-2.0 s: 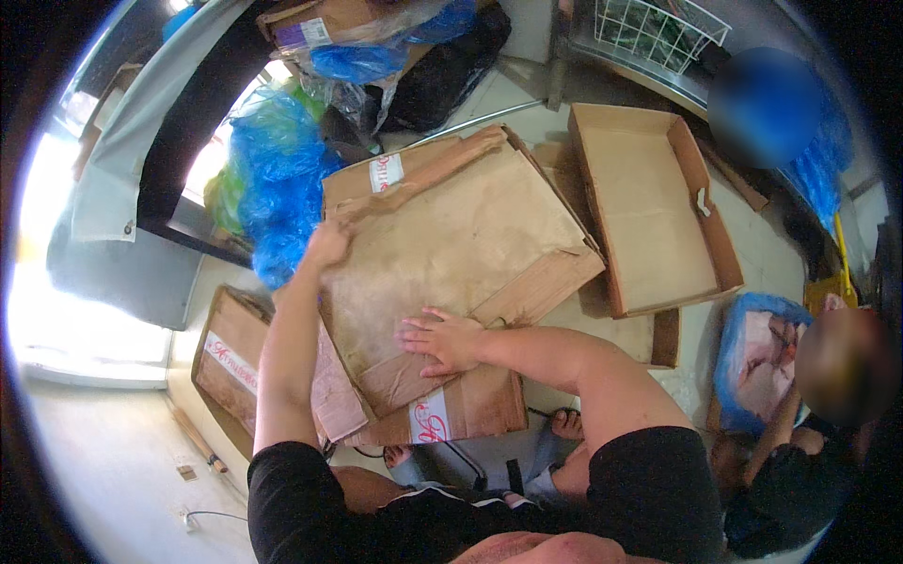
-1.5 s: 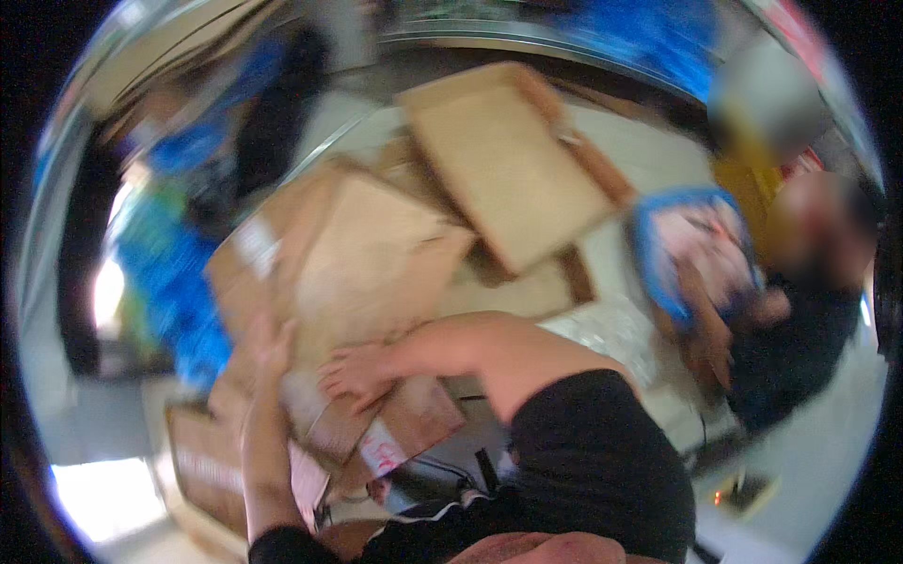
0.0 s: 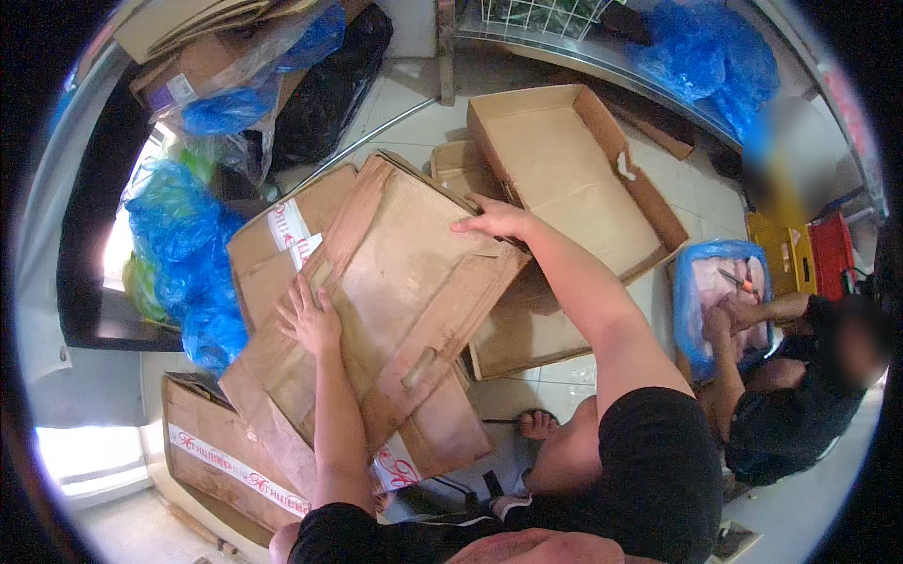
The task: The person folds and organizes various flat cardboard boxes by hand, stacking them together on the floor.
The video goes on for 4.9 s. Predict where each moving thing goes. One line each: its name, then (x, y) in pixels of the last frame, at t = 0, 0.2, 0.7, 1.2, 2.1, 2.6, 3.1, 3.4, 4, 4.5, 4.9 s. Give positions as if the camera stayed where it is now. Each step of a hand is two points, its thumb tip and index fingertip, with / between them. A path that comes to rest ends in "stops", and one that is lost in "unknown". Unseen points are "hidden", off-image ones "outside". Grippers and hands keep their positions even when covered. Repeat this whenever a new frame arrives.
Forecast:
brown cardboard box with red-lettered tape: (374, 310) (396, 295) (402, 304) (396, 307) (361, 340) (341, 359) (338, 368) (334, 378) (361, 343) (359, 339) (195, 447)
left hand: (319, 290)/(296, 276) (329, 291)/(305, 277) (317, 290)/(295, 277) (314, 294)/(291, 280) (332, 290)/(307, 275) (300, 314)/(275, 300) (305, 409)/(269, 412) (284, 413)/(265, 419) (372, 405)/(333, 375) (398, 427)/(370, 386) (282, 431)/(260, 403)
right hand: (455, 215)/(470, 199) (487, 163)/(481, 165) (434, 215)/(435, 172) (458, 219)/(460, 167) (433, 285)/(434, 251) (388, 337)/(371, 297) (396, 329)/(378, 290) (390, 334)/(371, 297) (393, 336)/(375, 296) (496, 282)/(461, 272) (219, 310)/(178, 309)

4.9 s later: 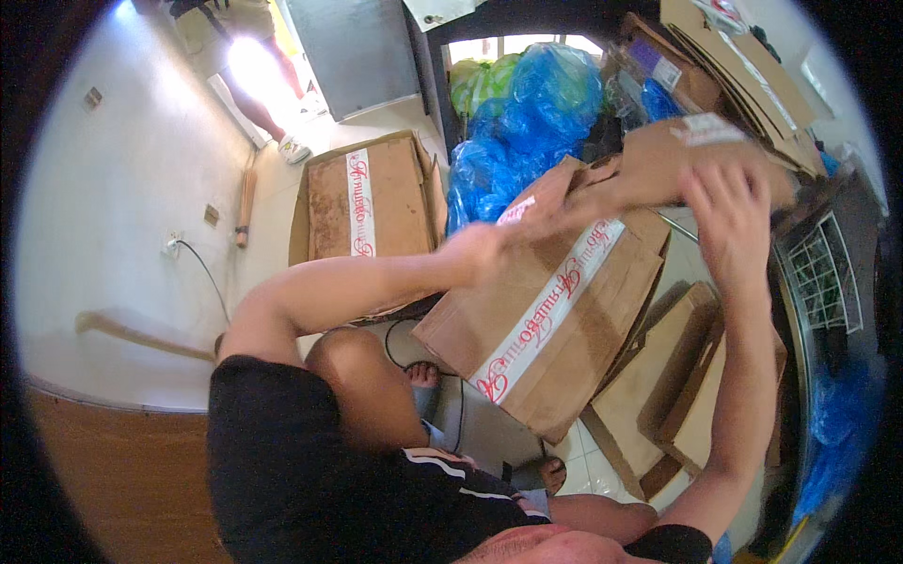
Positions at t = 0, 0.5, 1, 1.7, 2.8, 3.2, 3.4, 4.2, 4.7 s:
brown cardboard box with red-lettered tape: (621, 190) (357, 195) (378, 226) (386, 227) (388, 205) stops
brown cardboard tray box with handle slots: (713, 409) (713, 409) (713, 409) (713, 409) (607, 262) (615, 249) (596, 262) (597, 272) (574, 275)
left hand: (523, 254)/(530, 228) (312, 266)/(320, 269) (352, 269)/(333, 255) (390, 240)/(383, 216) (550, 303)/(551, 299) (540, 284)/(547, 281) (528, 293)/(534, 288) (495, 292)/(505, 269) (508, 302)/(477, 313)
right hand: (705, 203)/(697, 174) (370, 153)/(372, 126) (417, 268)/(437, 240) (687, 307)/(702, 304) (594, 363)/(606, 372) (596, 354)/(603, 362) (580, 362)/(584, 371) (548, 413)/(547, 395) (652, 247)/(657, 239)

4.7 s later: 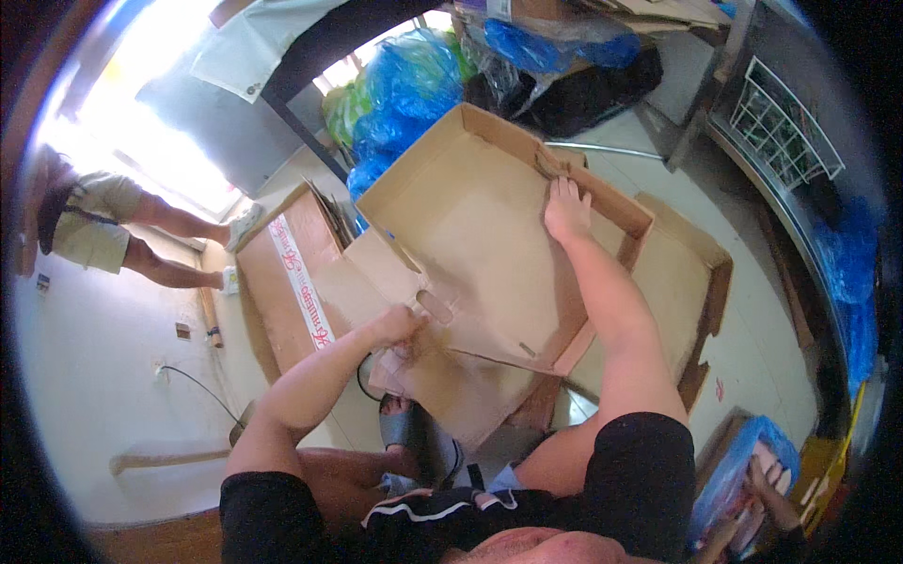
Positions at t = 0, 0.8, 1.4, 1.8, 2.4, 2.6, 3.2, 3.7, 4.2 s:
brown cardboard tray box with handle slots: (494, 254) (475, 261) (521, 274) (522, 286) (501, 276) (507, 279) (489, 275) (491, 279) (481, 286)
left hand: (429, 315)/(407, 336) (408, 324)/(394, 321) (430, 316)/(414, 323) (492, 423)/(498, 392) (464, 351)/(458, 340) (409, 232)/(411, 208) (433, 161)/(429, 122) (450, 188)/(443, 170) (450, 183)/(452, 178)
right hand: (549, 192)/(553, 181) (536, 190)/(541, 178) (599, 317)/(604, 307) (569, 414)/(560, 391) (495, 377)/(490, 344) (488, 398)/(474, 349) (498, 403)/(479, 353) (511, 357)/(503, 316) (508, 152)/(536, 134)

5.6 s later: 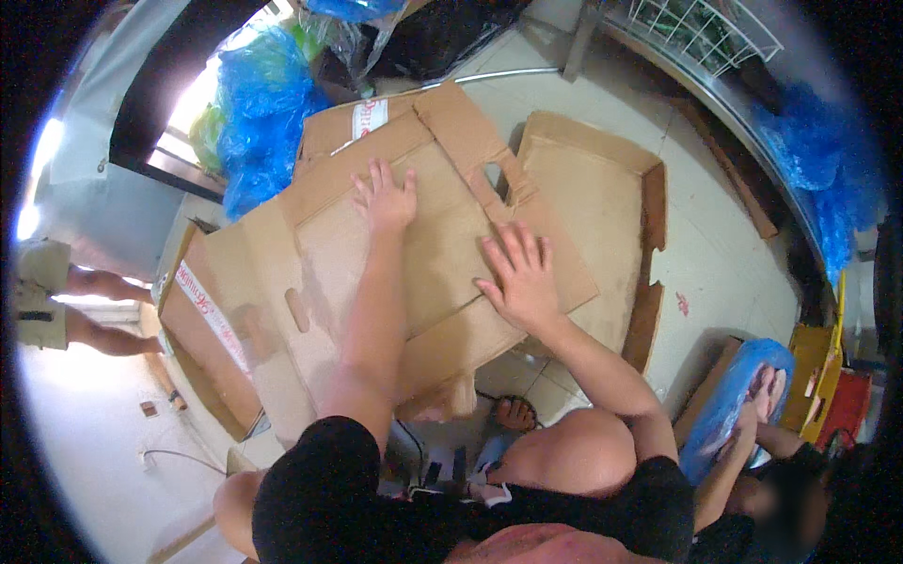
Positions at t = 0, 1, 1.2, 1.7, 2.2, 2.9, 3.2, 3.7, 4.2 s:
brown cardboard tray box with handle slots: (402, 254) (364, 246) (341, 277) (321, 312) (351, 291) (350, 316) (359, 292) (373, 288) (172, 375)
left hand: (408, 174)/(377, 159) (415, 201)/(388, 180) (369, 214)/(351, 200) (253, 331)/(253, 341) (406, 228)/(397, 237) (324, 251)/(312, 240) (376, 240)/(348, 221) unknown
right hand: (484, 280)/(492, 235) (453, 305)/(446, 278) (432, 324)/(426, 280) (428, 333)/(411, 286) (436, 312)/(421, 271) (462, 377)/(427, 340) (466, 380)/(425, 351) (450, 364)/(430, 353) (463, 298)/(436, 270)

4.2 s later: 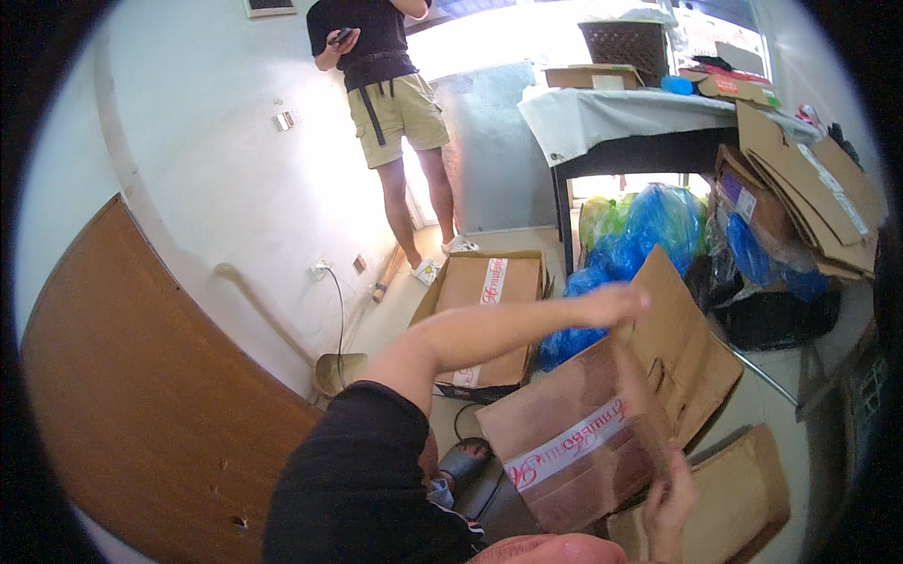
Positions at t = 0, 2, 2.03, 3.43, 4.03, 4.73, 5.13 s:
brown cardboard tray box with handle slots: (670, 360) (497, 323) (488, 302) stops
stained cardboard tray box with torn handle: (713, 505) (713, 505) (713, 505) (623, 446) (623, 432) (612, 445) (608, 442)
left hand: (636, 305)/(636, 310) (527, 339)/(536, 315) (541, 336)/(553, 312) (576, 378)/(577, 370) (590, 426)/(611, 392) (531, 405)/(545, 387) (555, 436)/(589, 420)
right hand: (656, 474)/(667, 447) (611, 552)/(634, 546) outside/(614, 555) (595, 401)/(599, 377) (603, 409)/(620, 409) (615, 543)/(632, 561) (629, 518)/(639, 517)

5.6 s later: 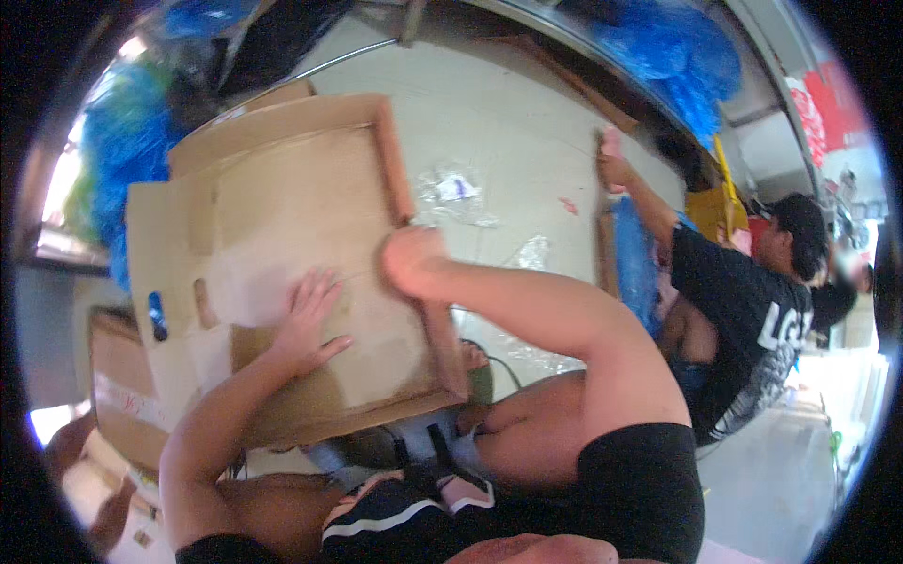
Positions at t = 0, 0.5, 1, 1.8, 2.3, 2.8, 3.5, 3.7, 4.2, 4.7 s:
stained cardboard tray box with torn handle: (303, 268) (298, 241) (289, 261) (283, 247) (279, 240) (269, 239) (296, 252) (286, 251) (302, 269) (279, 266)
left hand: (348, 342)/(339, 284) (320, 290)/(298, 241) (311, 425)/(281, 382) (374, 363)/(366, 313) (359, 371)/(368, 325) (139, 207)/(148, 155) (257, 210)/(258, 172) (267, 200)/(257, 162) unknown
right hand: (406, 263)/(409, 255) (478, 137)/(475, 147) (416, 369)/(391, 323) (355, 231)/(344, 190) (291, 118)/(291, 58) (295, 102)/(303, 72) (303, 162)/(308, 127) (346, 136)/(362, 111) (437, 207)/(450, 206) (305, 245)/(307, 238)

